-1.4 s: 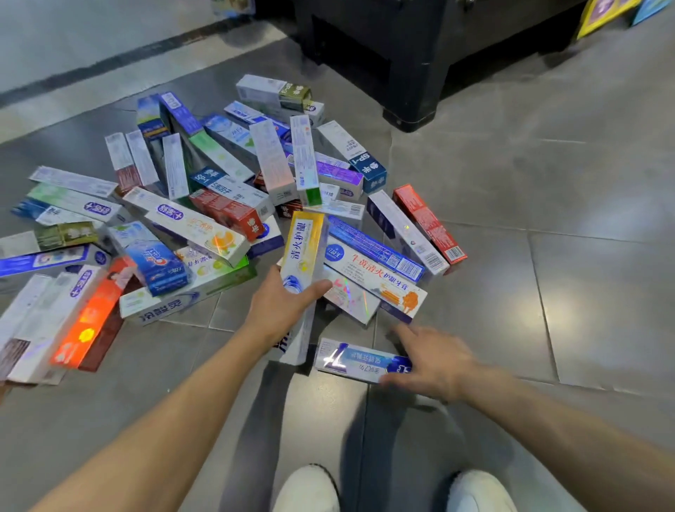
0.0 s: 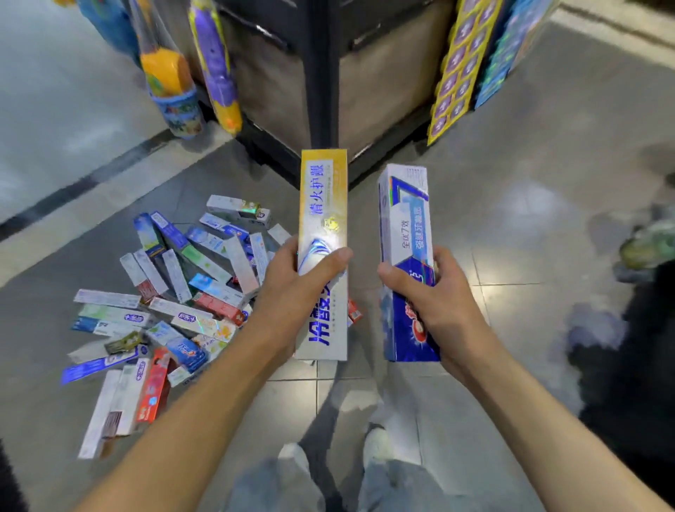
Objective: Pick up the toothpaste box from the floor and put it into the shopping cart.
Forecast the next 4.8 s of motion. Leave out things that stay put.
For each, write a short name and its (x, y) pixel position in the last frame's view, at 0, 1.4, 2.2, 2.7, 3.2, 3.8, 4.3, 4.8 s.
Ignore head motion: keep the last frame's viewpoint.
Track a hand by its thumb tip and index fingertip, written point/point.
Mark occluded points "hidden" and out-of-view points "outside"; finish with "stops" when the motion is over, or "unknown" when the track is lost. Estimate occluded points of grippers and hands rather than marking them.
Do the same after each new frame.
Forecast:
blue and silver Crest toothpaste box: (408, 262) hidden hidden hidden outside outside outside outside

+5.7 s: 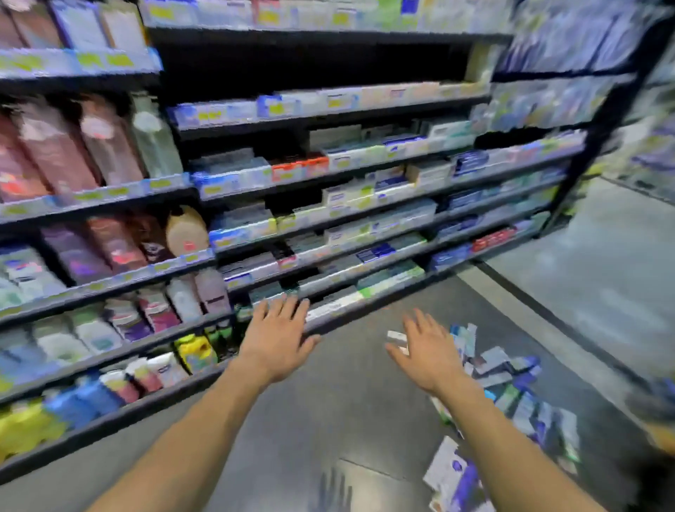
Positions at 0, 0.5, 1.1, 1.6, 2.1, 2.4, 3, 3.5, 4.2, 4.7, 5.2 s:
white holographic toothpaste box with pink marks: hidden hidden (441, 465) (441, 465) (441, 465) (440, 464) (439, 464) (447, 473) (466, 443) (569, 373) outside
blue and white toothpaste box with circles: hidden (464, 490) (464, 490) (464, 490) (463, 488) (465, 486) (471, 496) (461, 494) (496, 472) (626, 409) outside
left hand: (320, 333)/(304, 299) (506, 367)/(499, 341) (463, 445)/(466, 425) (445, 453)/(451, 434) (439, 463)/(441, 443) (445, 466)/(442, 452) (446, 468)/(436, 455) (452, 475)/(449, 474) (471, 443)/(467, 442) (587, 369)/(586, 371) outside
right hand: (386, 340)/(404, 312) (567, 413)/(600, 418) (481, 471)/(501, 471) (464, 475)/(484, 473) (456, 484)/(467, 488) (467, 483)/(470, 488) (476, 492)/(471, 494) (464, 491)/(462, 495) (498, 473)/(494, 474) (625, 409)/(621, 407) outside

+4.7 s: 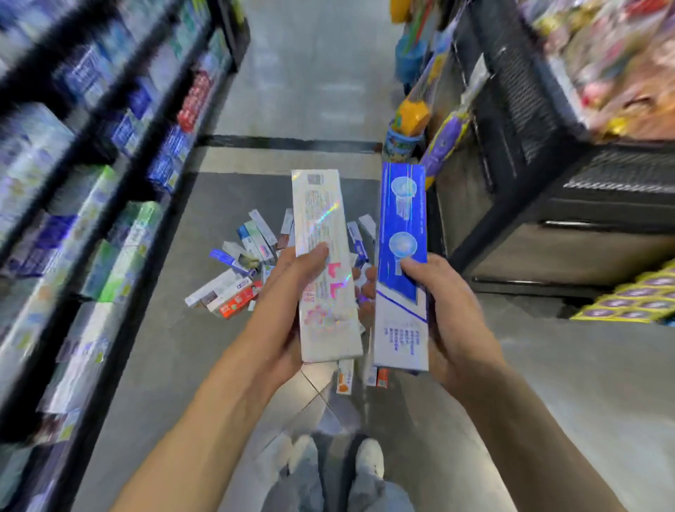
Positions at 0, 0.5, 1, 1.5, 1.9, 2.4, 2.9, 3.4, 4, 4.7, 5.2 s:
white holographic toothpaste box with pink marks: (326, 265) (537, 194) outside hidden hidden hidden hidden outside outside outside outside
blue and white toothpaste box with circles: (402, 266) outside hidden hidden hidden hidden hidden hidden hidden outside outside
left hand: (334, 256)/(338, 245) outside/(659, 153) unknown

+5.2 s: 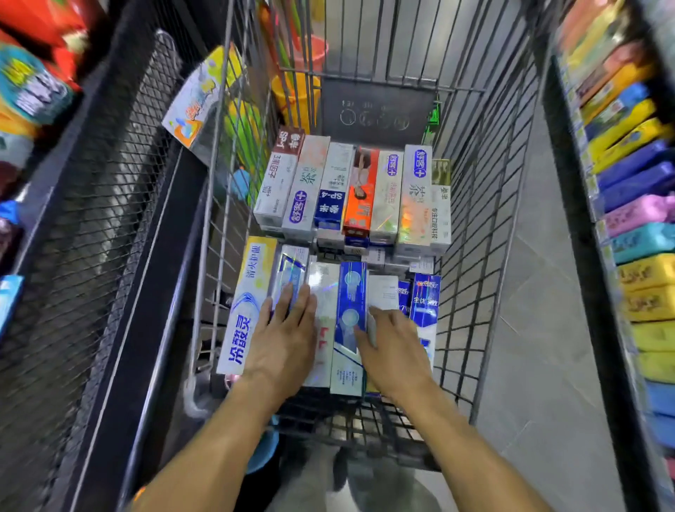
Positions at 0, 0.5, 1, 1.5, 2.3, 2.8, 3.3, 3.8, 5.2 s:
left hand: (309, 329)/(306, 294) (421, 331)/(419, 242) unknown
right hand: (360, 328)/(367, 314) (516, 372)/(563, 291) unknown

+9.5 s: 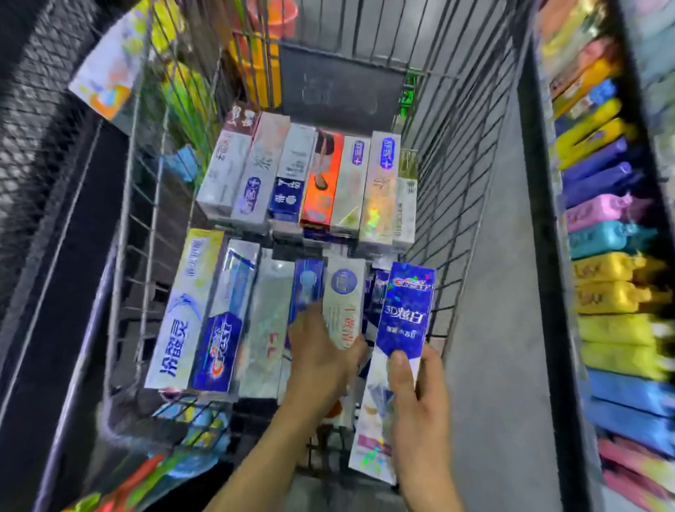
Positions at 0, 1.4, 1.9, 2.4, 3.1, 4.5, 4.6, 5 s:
blue and lilac Crest 3D White toothpaste box: (392, 371) (374, 332) (372, 325) (372, 325) hidden hidden hidden hidden
left hand: (366, 336)/(344, 318) (337, 328)/(327, 287) (339, 323)/(327, 281) (399, 356)/(358, 172) unknown
right hand: (392, 348)/(393, 336) (370, 326)/(386, 309) (359, 330)/(376, 295) (583, 384)/(572, 242) unknown

